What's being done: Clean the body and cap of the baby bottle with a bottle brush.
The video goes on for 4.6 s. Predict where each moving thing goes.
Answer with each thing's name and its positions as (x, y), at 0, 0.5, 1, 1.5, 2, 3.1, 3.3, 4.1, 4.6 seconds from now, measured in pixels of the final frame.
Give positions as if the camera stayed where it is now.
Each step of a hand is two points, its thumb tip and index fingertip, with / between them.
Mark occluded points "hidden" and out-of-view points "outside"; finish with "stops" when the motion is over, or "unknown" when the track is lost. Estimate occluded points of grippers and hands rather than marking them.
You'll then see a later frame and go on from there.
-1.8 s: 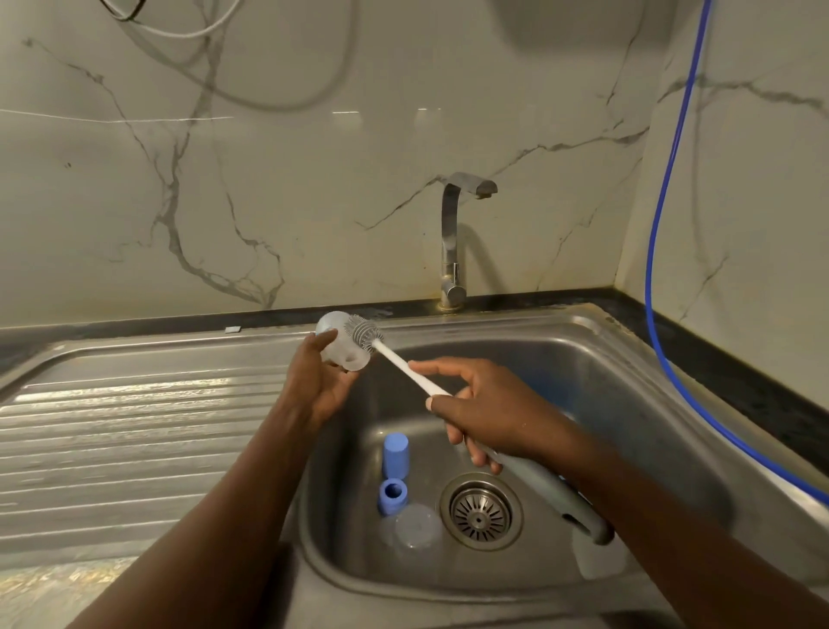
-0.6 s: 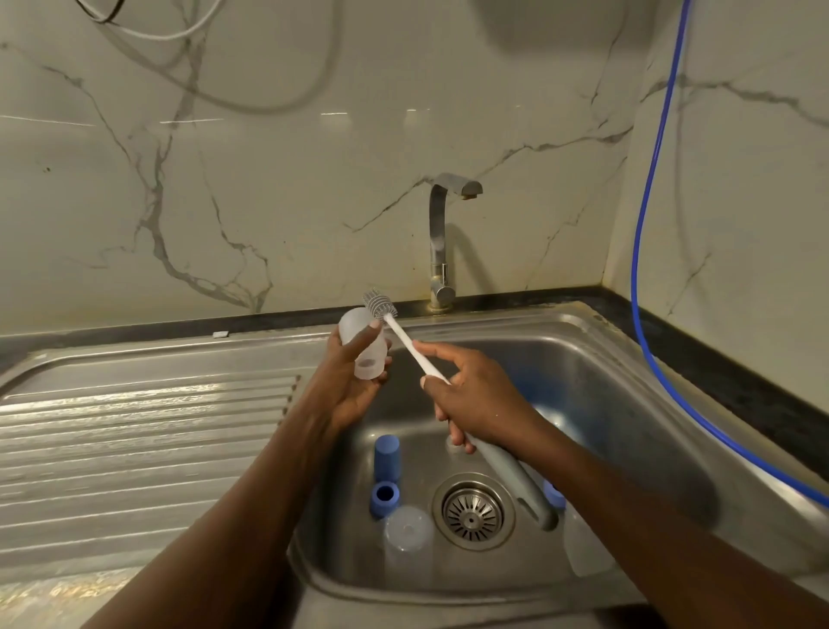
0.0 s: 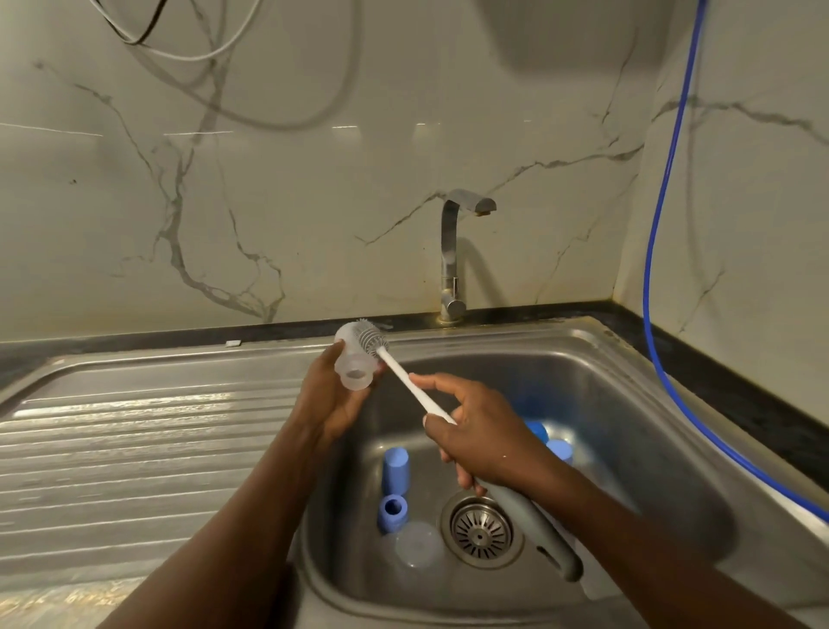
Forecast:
white and grey bottle brush: (438, 412) (443, 411) (464, 391) (441, 419) (463, 399) (452, 406) (427, 427) (459, 398) (448, 412)
small clear baby bottle with printed logo: (355, 358) (360, 359) (397, 355) (343, 350) (379, 359) (383, 360) (381, 362) (367, 351) (352, 351)
left hand: (345, 342)/(372, 341) (358, 337)/(376, 338) (391, 340)/(410, 347) (339, 333)/(364, 333) (391, 373)/(374, 339) (384, 386)/(375, 337) (382, 384)/(373, 351) (376, 352)/(356, 336) (359, 346)/(347, 328)
right hand: (431, 417)/(405, 371) (433, 415)/(411, 367) (451, 392)/(437, 341) (431, 422)/(407, 369) (455, 404)/(441, 360) (443, 405)/(428, 357) (418, 424)/(395, 373) (447, 399)/(433, 354) (439, 411)/(422, 365)

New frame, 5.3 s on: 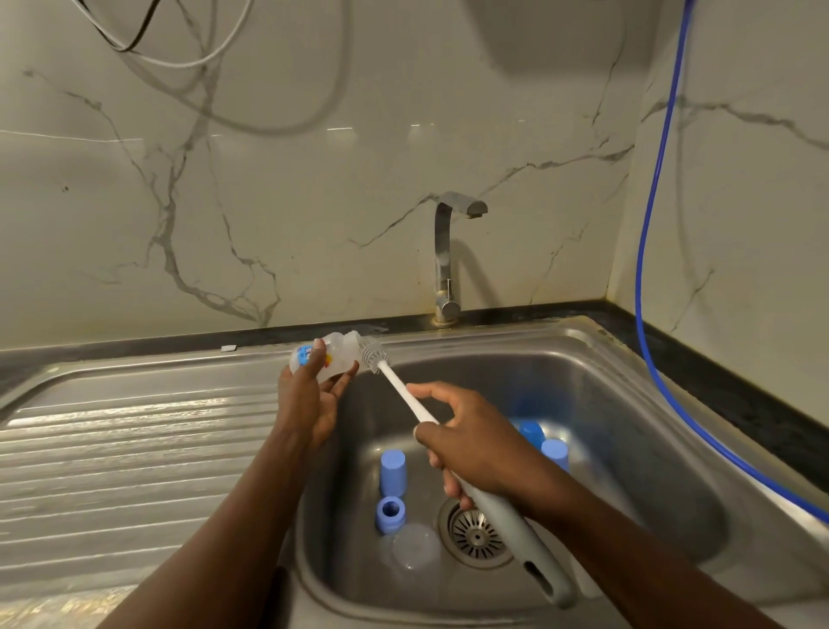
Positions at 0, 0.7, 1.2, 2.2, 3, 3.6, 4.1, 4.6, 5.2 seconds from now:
white and grey bottle brush: (427, 419) (515, 383) (552, 388) (551, 382) (548, 384) (510, 387) (487, 403) (472, 436) (457, 420)
small clear baby bottle with printed logo: (328, 355) (361, 364) (437, 408) (449, 445) (433, 447) stops
clear bottle nipple: (461, 455) (461, 455) (461, 455) (461, 455) (418, 412) (377, 370) (345, 363) (350, 356) (342, 365)
left hand: (324, 342)/(328, 344) (371, 359)/(341, 340) (431, 415)/(427, 374) (457, 467)/(447, 401) (465, 435)/(470, 430) (364, 363)/(369, 361) (341, 351)/(349, 354) (343, 346)/(353, 347) (344, 352)/(352, 355)
right hand: (423, 429)/(403, 382) (505, 386)/(496, 361) (547, 395)/(543, 383) (548, 386)/(542, 380) (543, 385)/(539, 377) (495, 386)/(485, 374) (470, 405)/(463, 401) (446, 409)/(437, 431) (436, 416)/(441, 425)

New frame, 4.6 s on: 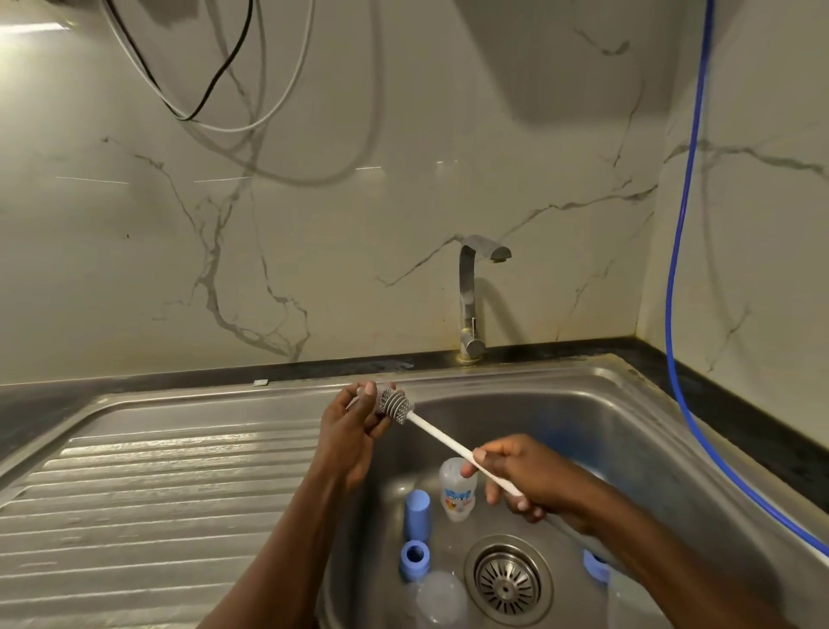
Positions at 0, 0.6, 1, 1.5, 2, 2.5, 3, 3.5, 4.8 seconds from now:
white and grey bottle brush: (499, 481) (483, 463) (507, 484) (501, 485) (483, 489) (454, 463) (458, 467) (465, 478) (559, 435)
clear bottle nipple: (377, 396) (369, 404) (366, 411) (366, 414) (352, 408) (346, 405) (344, 407) (340, 411) (487, 452)
left hand: (371, 385)/(380, 386) (371, 391)/(379, 394) (370, 399)/(378, 402) (370, 401)/(377, 403) (350, 389)/(364, 390) (341, 390)/(355, 388) (342, 389)/(356, 389) (338, 390)/(351, 390) (483, 442)/(486, 437)
right hand: (472, 452)/(463, 475) (462, 459)/(467, 468) (488, 454)/(487, 493) (484, 453)/(481, 488) (460, 458)/(459, 489) (464, 456)/(455, 478) (454, 465)/(453, 482) (457, 455)/(456, 482) (568, 436)/(565, 456)

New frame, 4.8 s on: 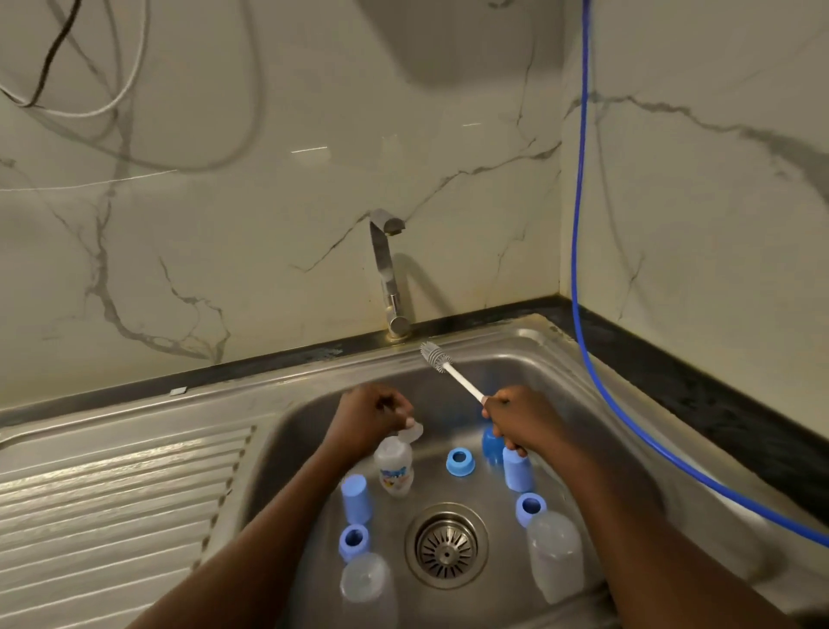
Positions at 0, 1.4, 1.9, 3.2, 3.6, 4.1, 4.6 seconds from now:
white and grey bottle brush: (482, 399) (480, 396) (472, 397) (383, 446) (388, 414) (376, 419) (389, 437)
clear bottle nipple: (409, 428) (434, 478) stops
bright blue bottle screw ring: (460, 460) (464, 462) (389, 385) (299, 368) (317, 368) (311, 369) (290, 353)
left hand: (408, 418)/(409, 412) (463, 469)/(462, 439) (390, 392)/(391, 386) (285, 368)/(306, 365) (300, 379)/(314, 379) (300, 383)/(320, 382) (279, 363)/(312, 354)
right hand: (489, 400)/(489, 419) (482, 395)/(484, 409) (463, 398)/(472, 413) (369, 424)/(357, 450) (396, 412)/(395, 431) (385, 417)/(379, 438) (366, 411)/(350, 441)

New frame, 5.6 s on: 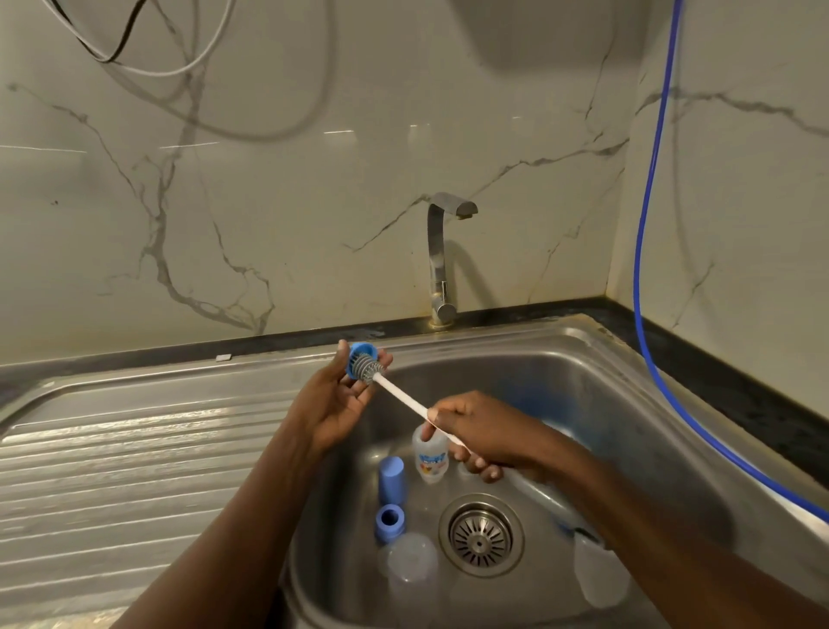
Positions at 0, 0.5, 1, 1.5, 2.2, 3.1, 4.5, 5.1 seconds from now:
white and grey bottle brush: (448, 433) (440, 403) (441, 396) (434, 400) (440, 403) (454, 407) (457, 393) (530, 371)
bright blue bottle screw ring: (361, 359) (371, 356) (377, 347) (375, 345) (381, 356) (335, 358) (368, 367) (390, 365)
left hand: (344, 342)/(371, 352) (352, 347)/(376, 355) (357, 352)/(372, 353) (363, 359)/(377, 358) (363, 363)/(379, 366) (328, 349)/(352, 348) (387, 377)/(360, 341) (394, 371)/(392, 348)
right hand: (433, 410)/(422, 436) (446, 400)/(443, 419) (450, 392)/(447, 412) (441, 400)/(431, 425) (452, 398)/(447, 416) (438, 396)/(441, 397) (455, 390)/(450, 401) (533, 373)/(528, 391)

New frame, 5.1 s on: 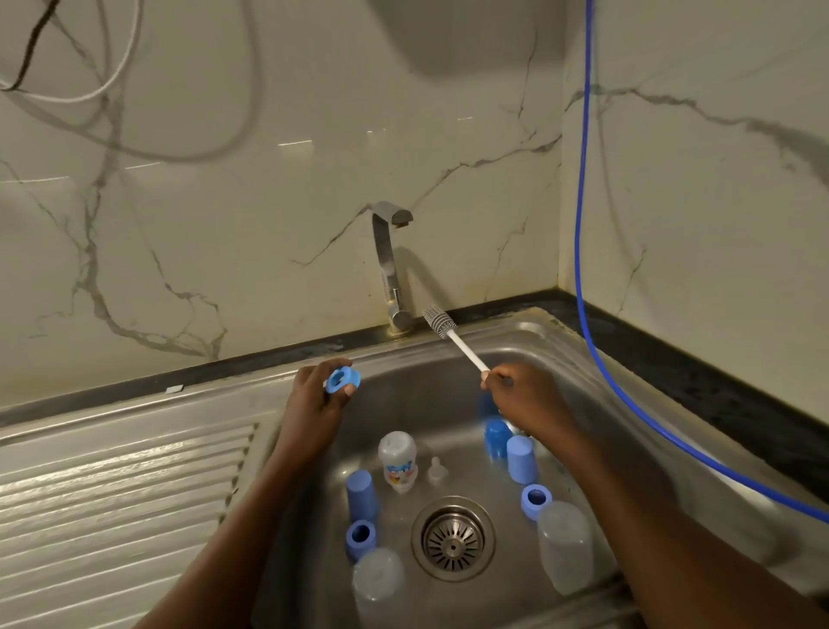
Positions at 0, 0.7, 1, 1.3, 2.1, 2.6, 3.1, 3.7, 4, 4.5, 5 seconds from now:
white and grey bottle brush: (484, 370) (480, 371) (479, 372) (480, 372) (497, 364) (481, 369) (417, 406) (388, 432) (381, 427) (389, 447) (377, 447)
bright blue bottle screw ring: (342, 380) (462, 436) (468, 449) (469, 457) (464, 461) (464, 461) (464, 461) hidden hidden hidden hidden
translucent blue bottle cap: (497, 437) (497, 437) (497, 437) (497, 437) (498, 439) (436, 401) (284, 386) (305, 384) (310, 381) (293, 370) (311, 390)
left hand: (349, 384)/(346, 361) (462, 444)/(459, 420) (473, 455)/(469, 424) (474, 469)/(470, 429) (489, 442)/(497, 428) (437, 402)/(444, 381) (283, 378)/(285, 382) (305, 381)/(304, 370) (307, 385)/(314, 365) (284, 371)/(317, 365) (300, 379)/(319, 380)
right hand: (487, 372)/(484, 389) (480, 373)/(484, 394) (476, 372)/(477, 387) (478, 371)/(478, 386) (498, 362)/(498, 371) (479, 369)/(478, 377) (416, 407)/(407, 407) (390, 427)/(380, 447) (386, 425)/(374, 445) (365, 423)/(343, 446) (376, 436)/(360, 458)

